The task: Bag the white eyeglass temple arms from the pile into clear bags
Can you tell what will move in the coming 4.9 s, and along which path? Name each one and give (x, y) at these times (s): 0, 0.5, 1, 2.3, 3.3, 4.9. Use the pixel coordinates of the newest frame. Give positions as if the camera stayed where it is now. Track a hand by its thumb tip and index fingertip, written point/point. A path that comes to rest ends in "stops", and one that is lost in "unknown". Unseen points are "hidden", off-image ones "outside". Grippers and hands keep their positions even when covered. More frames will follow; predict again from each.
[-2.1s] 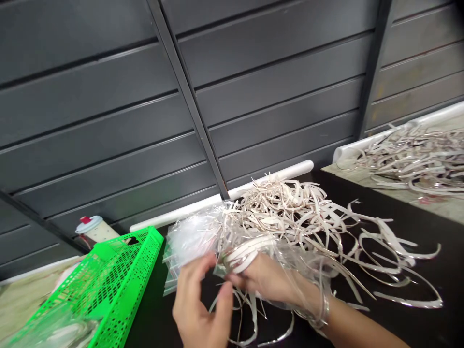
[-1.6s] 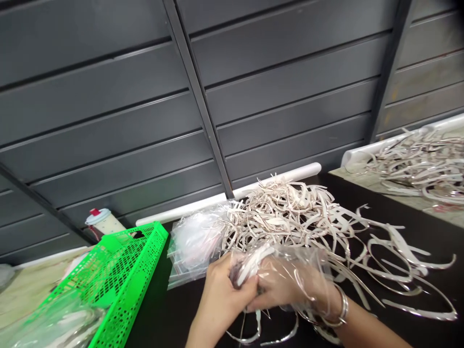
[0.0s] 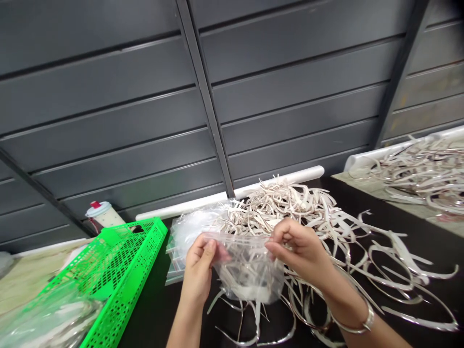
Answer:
bunch of white temple arms: (251, 289) (239, 310) (240, 289) (233, 294) (249, 248) (270, 278)
clear zip bag: (246, 268) (239, 280) (237, 273) (226, 275) (247, 246) (268, 263)
left hand: (218, 240)/(220, 252) (215, 243)/(216, 255) (217, 246)/(212, 261) (192, 240)/(200, 248) (232, 241)/(228, 252) (224, 300)/(236, 248)
right hand: (267, 243)/(276, 251) (257, 256)/(259, 260) (250, 267)/(243, 262) (241, 260)/(244, 270) (265, 237)/(267, 243) unknown

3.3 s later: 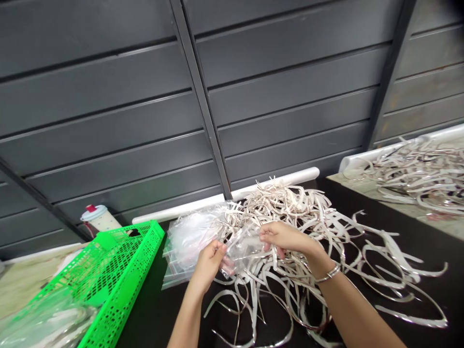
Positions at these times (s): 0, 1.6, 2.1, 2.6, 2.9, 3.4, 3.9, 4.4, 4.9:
bunch of white temple arms: (246, 250) (267, 278) (257, 287) (115, 262) (101, 287) stops
clear zip bag: (244, 248) (263, 266) (246, 275) (99, 260) (87, 289) stops
bunch of white temple arms: hidden hidden hidden hidden hidden hidden hidden (262, 218) (244, 225)
left hand: (228, 244)/(225, 254) (218, 303)/(231, 250) (203, 296)/(204, 275) (69, 264)/(59, 252) (33, 278)/(19, 276) (219, 272)/(220, 257) (228, 252)/(235, 247) (236, 238)/(242, 233) (247, 249)/(251, 254)

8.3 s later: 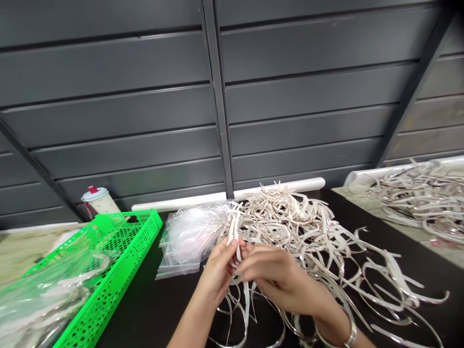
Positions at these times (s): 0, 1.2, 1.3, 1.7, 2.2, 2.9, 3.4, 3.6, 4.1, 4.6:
bunch of white temple arms: (234, 232) (216, 237) (215, 237) (218, 237) (213, 236) (214, 238) (203, 235) (204, 234) (207, 235) (209, 235)
left hand: (239, 239)/(243, 245) (222, 233)/(225, 235) (222, 232)/(224, 234) (226, 234)/(232, 233) (220, 232)/(223, 231) (219, 232)/(224, 234) (206, 234)/(211, 237) (208, 235)/(212, 238) (212, 234)/(215, 239) (214, 234)/(216, 240)
right hand: (253, 270)/(237, 285) (262, 234)/(259, 231) (264, 230)/(262, 229) (268, 223)/(259, 222) (271, 232)/(266, 238) (247, 251)/(242, 246) (279, 224)/(275, 220) (276, 234)/(273, 220) (284, 216)/(278, 206) (276, 223)/(275, 222)

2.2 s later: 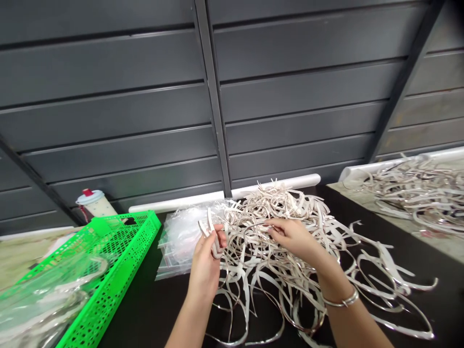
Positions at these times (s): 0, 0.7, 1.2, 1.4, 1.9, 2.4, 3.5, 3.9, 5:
bunch of white temple arms: (211, 235) (212, 237) (201, 234) (203, 233) (206, 233) (208, 234) (239, 233) (242, 231) (230, 227)
left hand: (218, 230)/(221, 229) (218, 231)/(222, 232) (205, 233)/(209, 235) (206, 233)/(210, 236) (210, 233)/(214, 237) (212, 232)/(214, 238) (252, 253)/(251, 255) (245, 246)/(249, 241) (240, 243)/(241, 240)
right hand: (269, 228)/(264, 234) (245, 248)/(240, 244) (277, 220)/(272, 217) (274, 230)/(270, 217) (281, 212)/(275, 203) (273, 219)/(272, 219) (249, 235)/(248, 239) (250, 230)/(257, 235) (257, 223)/(260, 234)

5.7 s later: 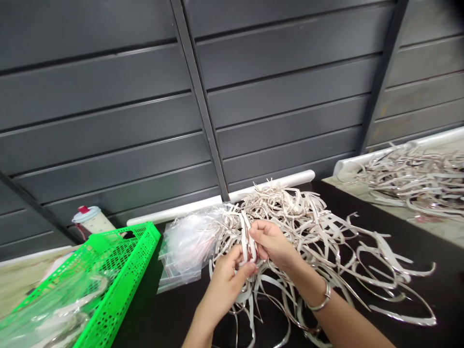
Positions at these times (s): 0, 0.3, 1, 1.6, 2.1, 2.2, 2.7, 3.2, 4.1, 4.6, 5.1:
bunch of white temple arms: (246, 240) (238, 237) (226, 230) (209, 231) (210, 231) (209, 231) (208, 232) (215, 231) (222, 232) (220, 232) (217, 234)
left hand: (252, 258)/(258, 260) (246, 254)/(253, 252) (236, 249)/(240, 248) (219, 241)/(220, 234) (220, 240)/(219, 232) (221, 240)/(220, 232) (219, 239)/(217, 229) (229, 244)/(226, 232) (236, 246)/(234, 236) (235, 247)/(232, 236) (232, 248)/(229, 237)
right hand: (248, 229)/(254, 240) (249, 232)/(246, 237) (247, 238)/(244, 240) (258, 237)/(255, 242) (253, 246)/(252, 245) (255, 254)/(254, 254) (259, 268)/(258, 270) (255, 228)/(254, 231) (277, 231)/(279, 227) (264, 220)/(259, 223) (279, 220)/(275, 217)

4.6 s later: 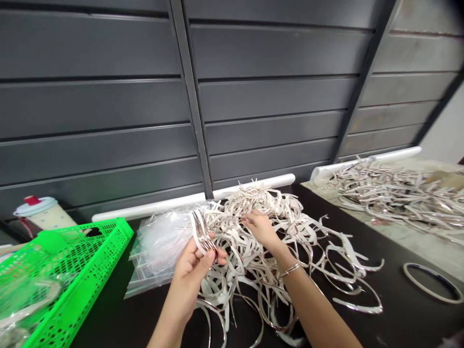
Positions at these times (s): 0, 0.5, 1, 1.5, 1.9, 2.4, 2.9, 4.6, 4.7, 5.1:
bunch of white temple arms: (202, 233) (198, 234) (205, 235) (207, 234) (225, 240) (223, 243) (219, 237) (335, 204) (323, 203) (266, 211)
clear zip bag: hidden hidden hidden hidden hidden hidden hidden (163, 246) (161, 238) (209, 214)
left hand: (217, 249)/(214, 237) (213, 250)/(211, 237) (218, 250)/(216, 238) (222, 254)/(220, 243) (235, 263)/(235, 250) (239, 267)/(238, 254) (231, 261)/(238, 257) (170, 234)/(167, 231) (166, 230)/(163, 227) (195, 234)/(197, 244)
right hand: (246, 221)/(242, 223) (261, 221)/(257, 217) (281, 205)/(288, 215) (244, 223)/(248, 237) (238, 228)/(242, 240) (227, 234)/(231, 245) (220, 260)/(202, 257) (310, 219)/(300, 219) (297, 218)/(293, 210) (246, 226)/(244, 221)

